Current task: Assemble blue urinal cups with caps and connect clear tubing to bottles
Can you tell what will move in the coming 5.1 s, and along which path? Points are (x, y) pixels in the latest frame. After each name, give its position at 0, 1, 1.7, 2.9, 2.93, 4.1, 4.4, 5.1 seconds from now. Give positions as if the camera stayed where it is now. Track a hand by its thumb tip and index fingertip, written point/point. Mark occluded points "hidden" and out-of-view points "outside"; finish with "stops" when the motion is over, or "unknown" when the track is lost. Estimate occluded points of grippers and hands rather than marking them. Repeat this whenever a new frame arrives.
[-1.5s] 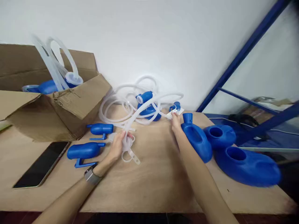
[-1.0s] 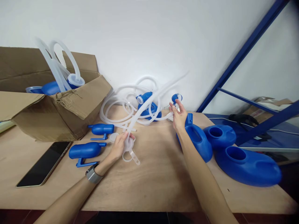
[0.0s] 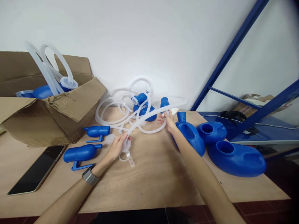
blue urinal cup with handle: (164, 103) hidden (138, 122) (129, 126) (129, 126) (131, 130) stops
long clear tube: (159, 111) (160, 108) (145, 75) (170, 106) (170, 104) (156, 91) (158, 88) (166, 98)
translucent cap with ring strap: (126, 147) (126, 147) (124, 152) (118, 161) (118, 161) (117, 160) (118, 162) (120, 166)
white round cup lid: hidden hidden (131, 107) (123, 111) (123, 111) hidden hidden (125, 112)
left hand: (128, 132)/(130, 141) (128, 132)/(132, 142) (124, 129)/(128, 132) (134, 138)/(130, 145) (134, 138)/(130, 145) (133, 136)/(130, 141) (138, 142)/(133, 146) (136, 143)/(132, 150)

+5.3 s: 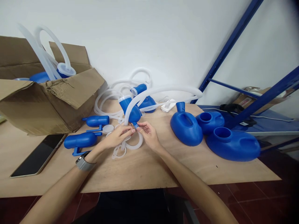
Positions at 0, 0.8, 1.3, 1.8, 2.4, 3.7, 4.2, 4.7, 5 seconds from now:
blue urinal cup with handle: (131, 110) (133, 111) (140, 106) (140, 111) (140, 111) (138, 111) (136, 111) (135, 111) (146, 119)
long clear tube: (166, 88) (156, 74) (138, 42) (152, 67) (151, 62) (154, 66) (152, 68) (153, 67) (154, 70)
translucent cap with ring strap: (120, 148) (118, 146) (129, 122) stops
white round cup lid: (125, 98) (132, 95) (136, 94) (136, 99) (134, 98) (131, 98) (130, 97) (128, 98) (141, 107)
left hand: (136, 129)/(132, 136) (133, 123)/(133, 128) (137, 110)/(131, 101) (147, 106)/(141, 105) (144, 106)/(140, 101) (140, 104)/(136, 102) (137, 97)/(134, 102) (135, 96)/(134, 102) (149, 108)/(146, 104)
right hand: (137, 128)/(137, 125) (137, 126)/(136, 122) (143, 120)/(147, 121) (146, 118)/(147, 123) (147, 117)/(144, 128) (145, 122)/(148, 131) (144, 126)/(145, 130) (152, 116)/(148, 117) (140, 130)/(145, 111)

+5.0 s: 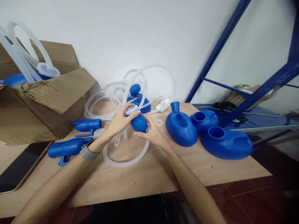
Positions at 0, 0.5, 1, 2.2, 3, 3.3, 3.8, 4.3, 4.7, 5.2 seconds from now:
blue urinal cup with handle: (138, 122) (138, 127) (137, 127) (143, 126) (142, 128) (140, 128) (139, 130) (140, 129) (141, 127) (143, 125)
long clear tube: (145, 70) (142, 102) (141, 104) (157, 107) (141, 109) (144, 104) (157, 102) (153, 100) (146, 89) (151, 98)
white round cup lid: (131, 110) (126, 112) (117, 119) hidden (104, 130) (112, 130) hidden hidden hidden hidden
left hand: (141, 111)/(138, 106) (131, 106)/(130, 115) (110, 114)/(107, 116) (128, 120)/(127, 125) (104, 122)/(110, 121) (117, 119)/(120, 114) (137, 122)/(129, 127) (138, 125)/(133, 124) (139, 119)/(132, 120) (137, 117)/(137, 117)
right hand: (132, 134)/(137, 113) (134, 140)/(135, 118) (135, 139)/(135, 120) (146, 132)/(138, 123) (146, 133)/(139, 126) (143, 132)/(137, 125) (140, 135)/(135, 122) (139, 136)/(137, 121) (138, 134)/(138, 118) (141, 133)/(141, 118)

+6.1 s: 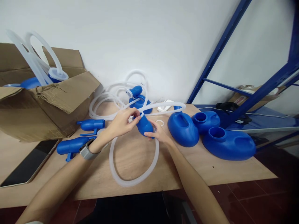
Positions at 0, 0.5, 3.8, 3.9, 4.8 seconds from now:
blue urinal cup with handle: (145, 126) (143, 130) (150, 126) (152, 126) (152, 124)
long clear tube: (156, 105) (157, 112) (178, 121) (174, 70) (124, 97)
left hand: (141, 117)/(139, 118) (143, 119)/(133, 125) (145, 127)/(145, 130) (139, 105)/(137, 106) (111, 102)/(114, 100)
right hand: (143, 134)/(142, 118) (142, 138)/(139, 121) (160, 121)/(158, 121) (159, 121)/(158, 120) (161, 120)/(159, 119)

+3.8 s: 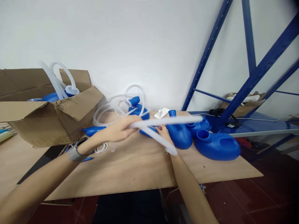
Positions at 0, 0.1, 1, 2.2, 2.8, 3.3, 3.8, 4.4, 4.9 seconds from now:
blue urinal cup with handle: (147, 131) (149, 132) (149, 130) (149, 126) (147, 126) (152, 127) (153, 127) (143, 129) (80, 131)
long clear tube: (161, 122) (156, 88) (124, 106) (120, 116) stops
left hand: (139, 128)/(139, 130) (134, 112)/(133, 112) (113, 111)/(116, 110) (112, 137)/(114, 133) (121, 137)/(121, 130) (119, 137)/(119, 132) (116, 141)/(123, 134) (124, 141)/(125, 140) (123, 142)/(126, 138)
right hand: (156, 127)/(154, 126) (155, 127)/(154, 126) (157, 126)/(156, 125) (122, 137)/(122, 135) (148, 129)/(149, 120) (152, 131)/(155, 123) (155, 132)/(156, 122) (143, 135)/(144, 124) (87, 135)/(82, 125)

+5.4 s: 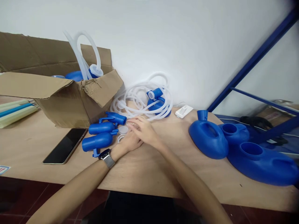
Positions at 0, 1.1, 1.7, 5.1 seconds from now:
large blue urinal bottle: (263, 165) hidden (235, 131) (216, 124)
blue urinal bottle: (235, 134) hidden (212, 115) (212, 115)

